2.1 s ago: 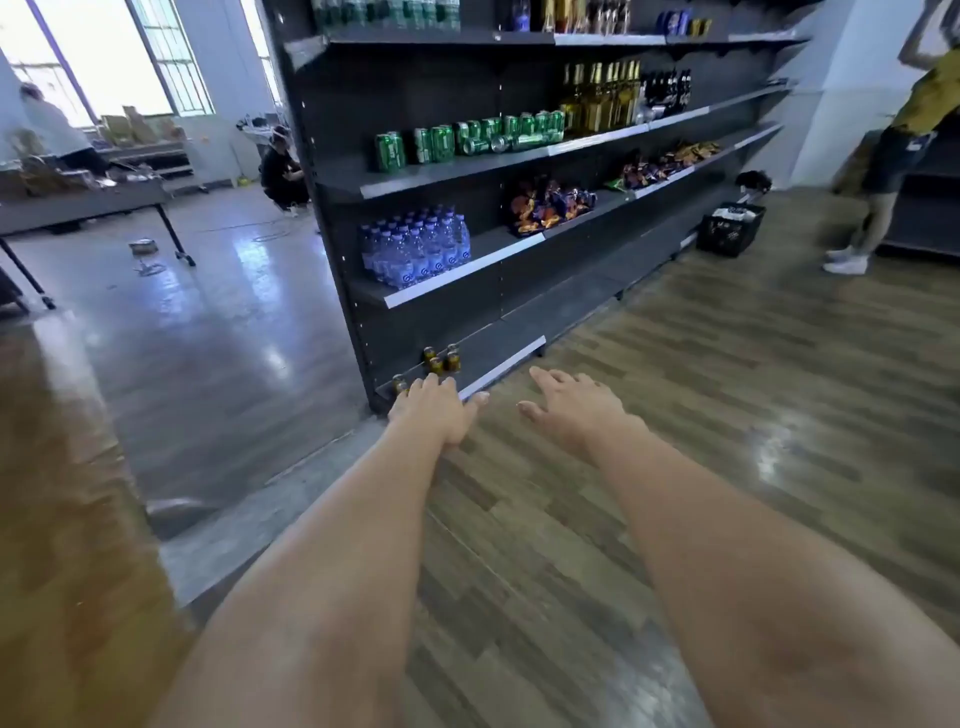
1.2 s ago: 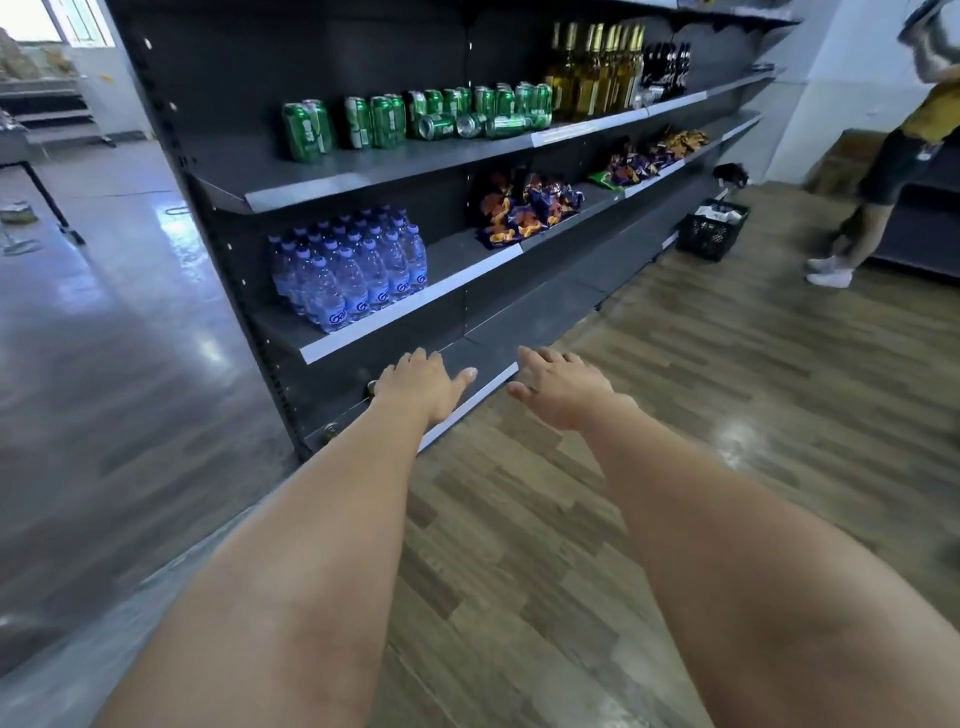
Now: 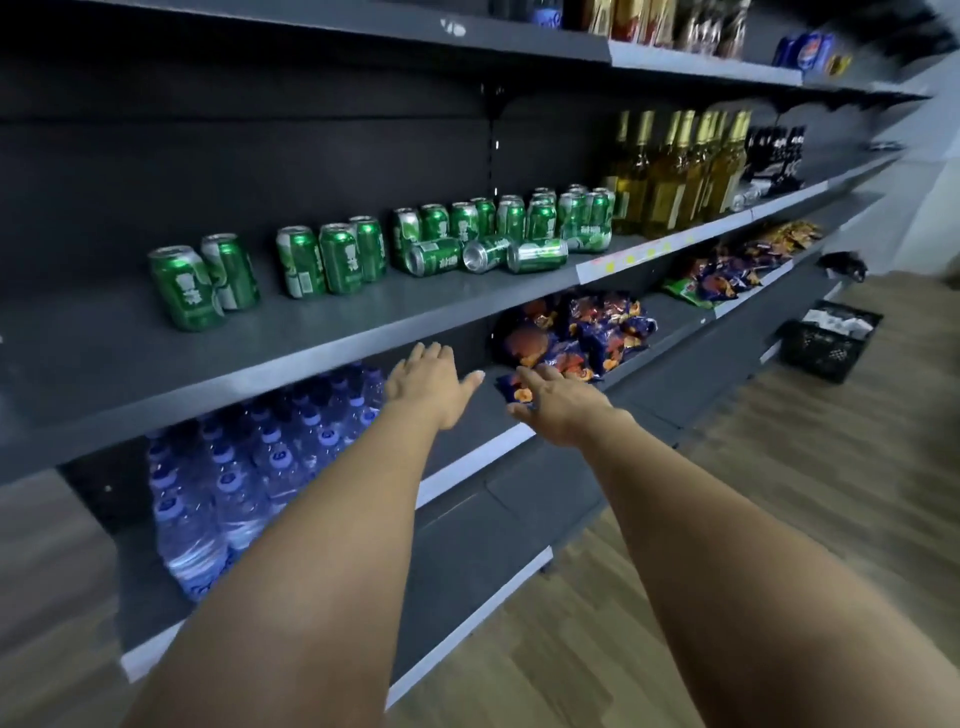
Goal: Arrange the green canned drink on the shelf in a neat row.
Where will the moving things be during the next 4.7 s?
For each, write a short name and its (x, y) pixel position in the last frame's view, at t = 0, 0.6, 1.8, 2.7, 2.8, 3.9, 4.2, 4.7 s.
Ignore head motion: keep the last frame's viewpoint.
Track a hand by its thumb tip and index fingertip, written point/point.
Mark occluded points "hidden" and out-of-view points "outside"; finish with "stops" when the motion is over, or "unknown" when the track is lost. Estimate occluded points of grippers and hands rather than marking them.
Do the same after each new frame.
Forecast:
green beer can: (185, 287) (185, 287) (185, 287) (113, 293) stops
green beer can: (230, 270) (230, 270) (230, 270) (223, 270) (213, 270) (194, 278) stops
left hand: (477, 365)/(442, 343) (424, 274)/(402, 250) (233, 264)/(169, 222) (137, 282)/(71, 261) (137, 285)/(70, 262) (131, 280)/(67, 258) stops
right hand: (507, 400)/(518, 359) (456, 281)/(462, 259) (271, 239)/(259, 201) (201, 264)/(222, 241) (193, 264)/(214, 242) (152, 257)/(179, 241) (160, 263)/(197, 241) (175, 272)/(181, 237)

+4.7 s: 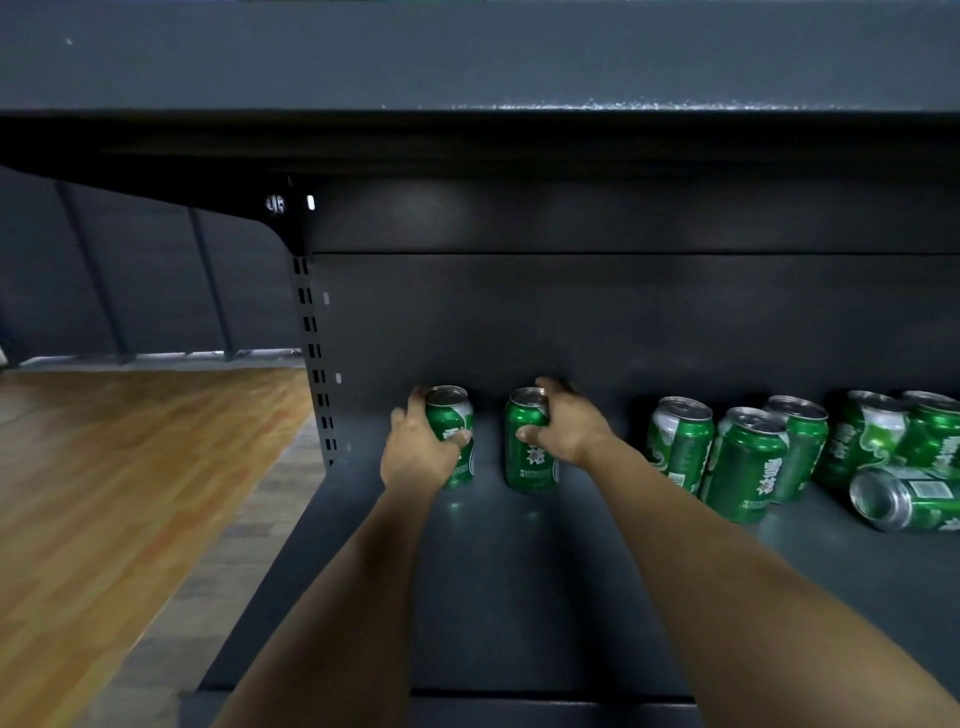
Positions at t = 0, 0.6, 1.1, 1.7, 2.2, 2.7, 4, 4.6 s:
green beer can: (679, 441) (679, 441) (659, 441) (633, 450) (609, 438) (630, 430) (609, 428) (613, 437)
green beer can: (746, 464) (746, 464) (746, 464) (746, 464) (746, 464) (750, 466) (724, 445) (718, 440)
left hand: (467, 428)/(420, 383) (484, 432)/(455, 393) (534, 436)/(523, 403) (548, 432)/(531, 393) (535, 438)/(530, 392) (638, 429)/(641, 410) (683, 456)/(683, 407) (739, 455)/(725, 394)
right hand: (517, 429)/(536, 380) (646, 437)/(673, 385) (643, 417)/(667, 384) (599, 428)/(643, 378) (603, 432)/(624, 384) (743, 461)/(732, 409) (785, 438)/(808, 405) (925, 383)/(928, 405)

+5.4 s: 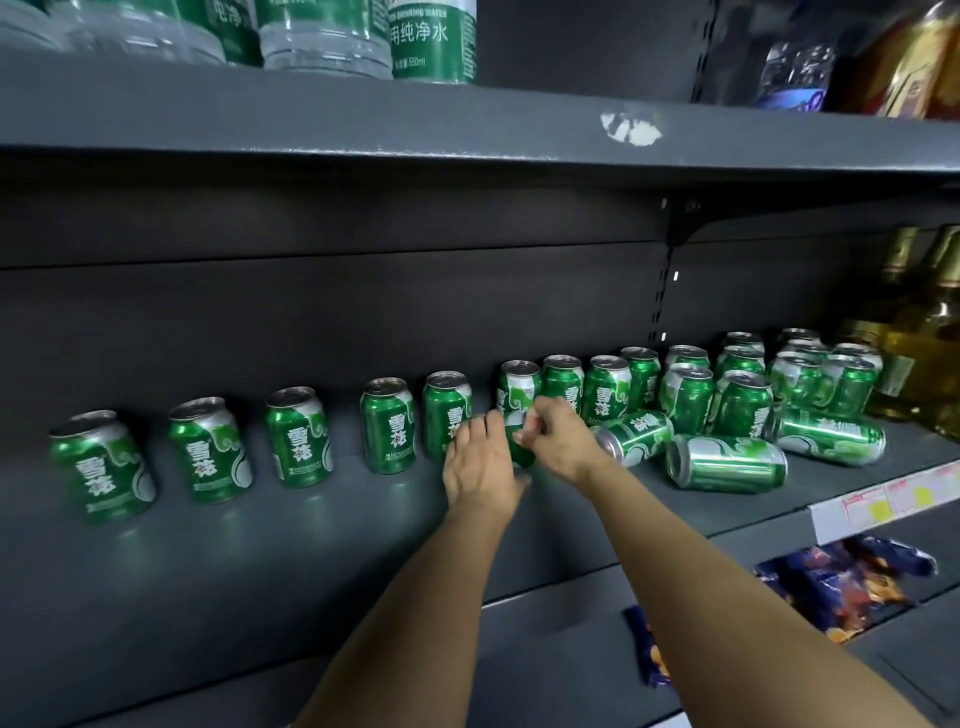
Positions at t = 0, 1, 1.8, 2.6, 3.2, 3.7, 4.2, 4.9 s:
green beer can: (519, 441) (135, 514) (97, 502) (106, 504) stops
green beer can: (633, 438) (633, 438) (633, 438) (633, 438) (633, 438) (615, 443) (556, 447) (290, 453)
left hand: (529, 471)/(500, 416) (162, 557)/(130, 504) (103, 541)/(58, 498) (453, 475)/(419, 455) (618, 453)/(578, 409) (640, 454)/(593, 421) (592, 482)/(528, 445) (314, 508)/(265, 464)
right hand: (517, 433)/(532, 435) (102, 495)/(163, 455) (68, 522)/(113, 485) (590, 437)/(603, 422) (646, 404)/(668, 405) (637, 399)/(656, 408) (547, 415)/(560, 401) (255, 498)/(292, 460)

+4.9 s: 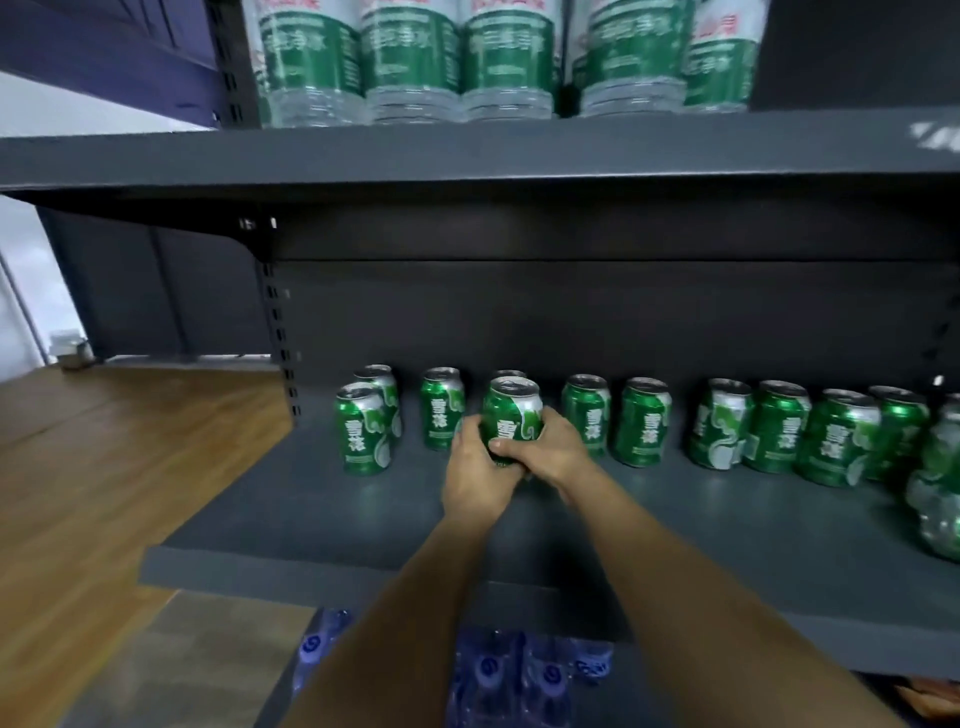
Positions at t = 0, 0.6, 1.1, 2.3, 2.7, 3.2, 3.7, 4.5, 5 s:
green beer can: (511, 419) (441, 423) (437, 429) hidden hidden (431, 432) stops
green beer can: (943, 525) hidden hidden outside (950, 527) (831, 482) (659, 464) (511, 432) (502, 432)
left hand: (524, 469)/(489, 425) (437, 459)/(414, 429) (431, 464)/(405, 443) (941, 538)/(901, 496) (949, 568)/(906, 463) (888, 539)/(819, 497) (686, 525)/(642, 476) (503, 469)/(489, 433) (513, 464)/(484, 446)
right hand: (483, 447)/(510, 426) (416, 445)/(443, 424) (433, 450)/(465, 420) outside outside (859, 520)/(850, 490) (649, 506)/(671, 461) (492, 456)/(527, 436) (525, 432)/(559, 420)

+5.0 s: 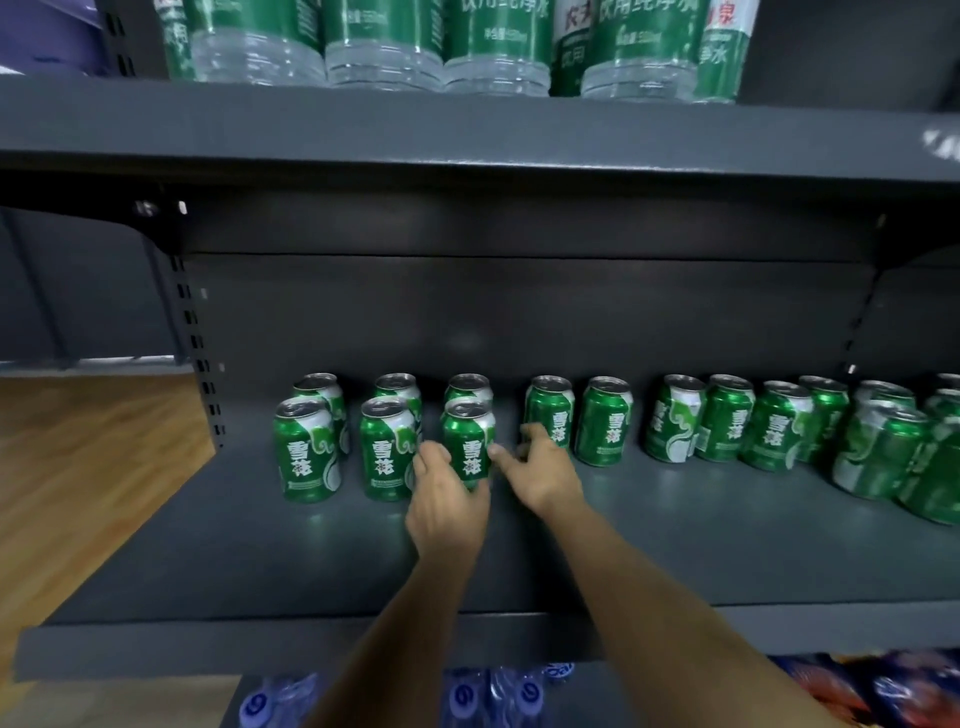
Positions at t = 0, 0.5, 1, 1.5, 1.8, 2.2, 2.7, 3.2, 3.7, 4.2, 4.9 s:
green beer can: (605, 420) (605, 420) (620, 412) stops
green beer can: (675, 417) (675, 417) (676, 420) (673, 422) (676, 427) (602, 439) (553, 440) (552, 435) (552, 445) stops
green beer can: (777, 425) (777, 425) (777, 425) (777, 425) (777, 425) (777, 425) (777, 425) (777, 425) (776, 423) (764, 427) (641, 440)
left hand: (482, 477)/(451, 460) (636, 459)/(614, 433) (631, 449)/(601, 429) (611, 440)/(578, 423) (606, 457)/(584, 429) (633, 480)/(580, 440) (577, 476)/(527, 441) (566, 474)/(525, 441) (657, 448)/(625, 434) (700, 464)/(678, 450) (679, 471)/(619, 435)
right hand: (494, 442)/(526, 425) (723, 398)/(737, 386) (670, 395)/(697, 361) (664, 402)/(678, 374) (672, 410)/(673, 376) (611, 444)/(597, 399) (550, 455)/(563, 434) (570, 475)/(557, 445) (766, 395)/(771, 383) (771, 406)/(801, 386) (650, 434)/(657, 389)

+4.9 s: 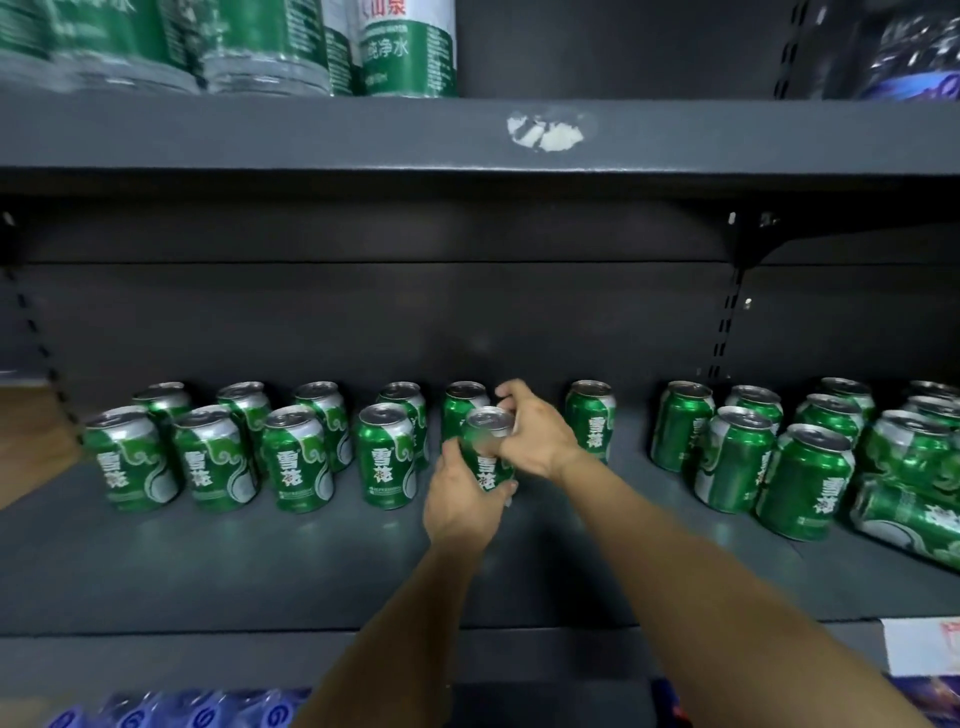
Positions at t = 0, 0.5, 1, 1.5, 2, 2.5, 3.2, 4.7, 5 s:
green beer can: (465, 405) (459, 396) (459, 390) (486, 402) stops
green beer can: (590, 419) (590, 419) (590, 419) (583, 421) (549, 424) (552, 414) stops
green beer can: (489, 449) (467, 450) stops
green beer can: (734, 459) (734, 459) (734, 459) (734, 459) (734, 459) (729, 460) (589, 454) (554, 457) (554, 457)
green beer can: (806, 480) (806, 480) (806, 480) (806, 480) (806, 480) (806, 480) (806, 480) (792, 477) (686, 448)
left hand: (514, 482)/(462, 445) (490, 474)/(436, 440) (491, 474)/(440, 440) (536, 461)/(512, 442) (578, 465)/(531, 420) (571, 476)/(541, 442) (628, 499)/(558, 450) (683, 502)/(653, 482) (709, 498)/(663, 462)
right hand: (471, 443)/(494, 397) (447, 391)/(484, 393) (452, 398)/(480, 397) (565, 407)/(609, 398) (531, 411)/(562, 395) (704, 410)/(760, 408) (570, 436)/(614, 397) (765, 475)/(821, 453) (663, 461)/(704, 430)

